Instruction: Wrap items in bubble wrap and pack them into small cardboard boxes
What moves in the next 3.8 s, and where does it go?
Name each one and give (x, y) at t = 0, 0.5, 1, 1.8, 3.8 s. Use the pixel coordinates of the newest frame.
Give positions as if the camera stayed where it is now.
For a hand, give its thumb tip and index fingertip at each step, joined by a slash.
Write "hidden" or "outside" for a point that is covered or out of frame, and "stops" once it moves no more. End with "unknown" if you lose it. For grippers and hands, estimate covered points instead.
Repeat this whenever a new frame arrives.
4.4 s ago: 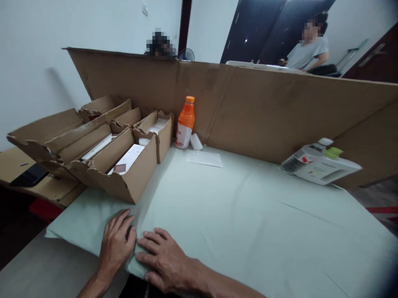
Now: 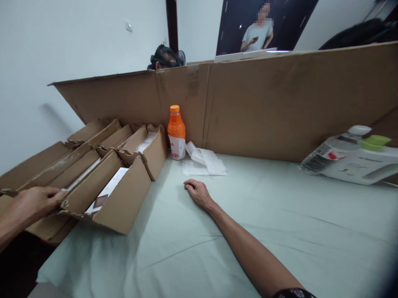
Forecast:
folded bubble wrap strip: hidden (149, 197) (215, 151) stops
small bubble wrap sheet: hidden hidden hidden (178, 145) (202, 153)
right hand: (187, 186)/(182, 185) (150, 218)/(150, 179) (206, 156)/(209, 145) (172, 164)/(173, 132) (207, 163)/(207, 152)

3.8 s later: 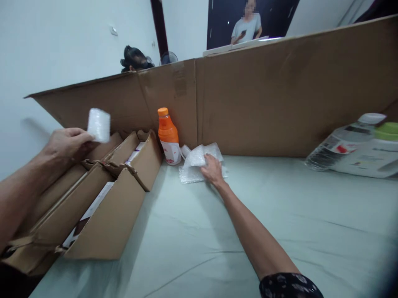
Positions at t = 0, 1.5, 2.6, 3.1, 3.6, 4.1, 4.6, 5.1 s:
small bubble wrap sheet: (197, 156) (188, 163) (188, 163) (188, 163) (188, 163) hidden hidden hidden
bubble wrap roll: hidden (89, 138) (194, 151) (194, 151) (194, 151) (194, 151) (200, 157) (200, 157)
curled bubble wrap piece: hidden hidden hidden hidden hidden (201, 158) (190, 153) (189, 154)
right hand: (203, 166)/(203, 155) (193, 168)/(193, 159) (196, 164)/(198, 159) (197, 164)/(203, 152) (199, 162)/(200, 153) (236, 148)/(233, 143) (207, 163)/(210, 153) (212, 159)/(210, 156)

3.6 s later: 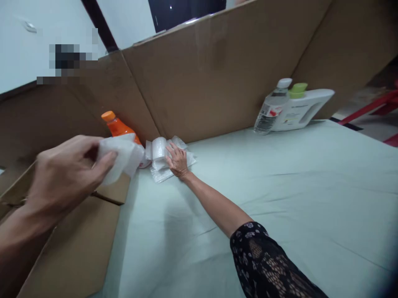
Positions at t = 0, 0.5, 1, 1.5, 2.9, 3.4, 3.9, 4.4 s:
open cardboard box with white carton inside: (72, 244) (72, 244) (72, 244) (72, 244) (133, 279) (172, 214) (175, 208) hidden
folded bubble wrap strip: (178, 143) (177, 145) (176, 147) (176, 145) (179, 152) (179, 152) (182, 148) (232, 167)
bubble wrap roll: (159, 149) (159, 149) (168, 151) stops
curled bubble wrap piece: hidden (169, 151) (158, 150) (155, 154) stops
right hand: (166, 157)/(166, 147) (194, 134)/(192, 129) (175, 155)/(176, 145) (179, 150)/(176, 147) (210, 289)/(192, 248) (227, 224)/(211, 201) (190, 159)/(186, 148) (241, 169)/(239, 168)

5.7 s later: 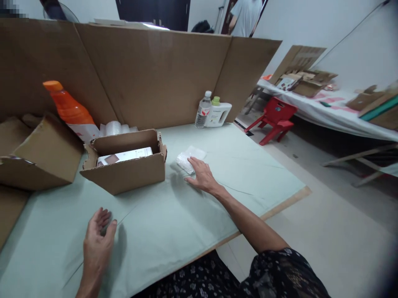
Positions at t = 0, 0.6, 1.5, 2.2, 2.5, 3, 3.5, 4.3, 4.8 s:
folded bubble wrap strip: (190, 159) (192, 158) (184, 178) (177, 192) (177, 194) (178, 200) (176, 207) (173, 213) (172, 218)
left hand: (116, 218)/(103, 207) (122, 225)/(116, 217) (156, 222)/(156, 211) (166, 216)/(167, 207) (161, 223)/(167, 219) (163, 213)/(153, 191) (165, 228)/(161, 215) (163, 244)/(164, 232) (160, 253)/(161, 241)
right hand: (186, 177)/(185, 161) (204, 143)/(204, 136) (182, 198)/(181, 188) (182, 176)/(181, 167) (185, 169)/(183, 168) (184, 185)/(184, 185) (185, 181)/(184, 181) (178, 189)/(172, 182) (193, 227)/(178, 214)

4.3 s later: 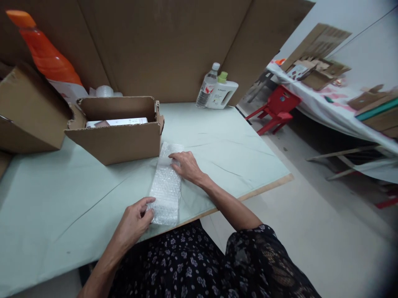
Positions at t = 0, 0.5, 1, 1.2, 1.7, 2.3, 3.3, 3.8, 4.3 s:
folded bubble wrap strip: (167, 185) (165, 190) (163, 189) (164, 187) (167, 177) (169, 175) (168, 175) (168, 176) (169, 173)
left hand: (155, 210)/(156, 201) (152, 217)/(153, 209) (149, 209)/(150, 203) (135, 199)/(137, 191) (156, 191)/(156, 188) (158, 184)/(156, 173) (162, 188)/(166, 184) (163, 193)/(166, 183) (164, 182)/(166, 178)
right hand: (173, 164)/(168, 158) (185, 198)/(171, 187) (172, 197)/(163, 195) (173, 192)/(167, 191) (170, 202)/(169, 185) (179, 194)/(181, 178) (173, 196)/(170, 188) (171, 193)/(170, 188) (173, 187)/(172, 179)

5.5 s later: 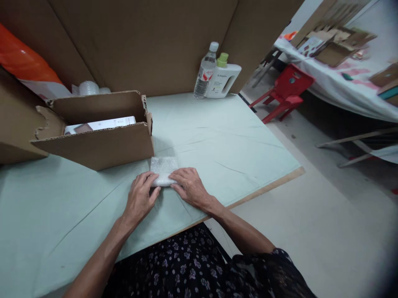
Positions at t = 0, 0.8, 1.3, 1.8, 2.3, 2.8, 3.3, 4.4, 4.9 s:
folded bubble wrap strip: (164, 173) (161, 183) (162, 186) (157, 194) (148, 200) (132, 187) (129, 203) (123, 193) (134, 81)
left hand: (157, 186)/(159, 177) (154, 184)/(153, 174) (154, 186)/(155, 173) (150, 200)/(154, 189) (142, 199)/(148, 185) (121, 192)/(122, 177) (130, 199)/(135, 194) (120, 200)/(126, 190) (96, 182)/(103, 178)
right hand: (171, 185)/(166, 179) (166, 184)/(166, 172) (166, 187)/(165, 180) (161, 197)/(157, 188) (152, 204)/(147, 189) (131, 191)/(136, 182) (127, 193)/(125, 172) (123, 187)/(132, 182) (138, 85)/(144, 74)

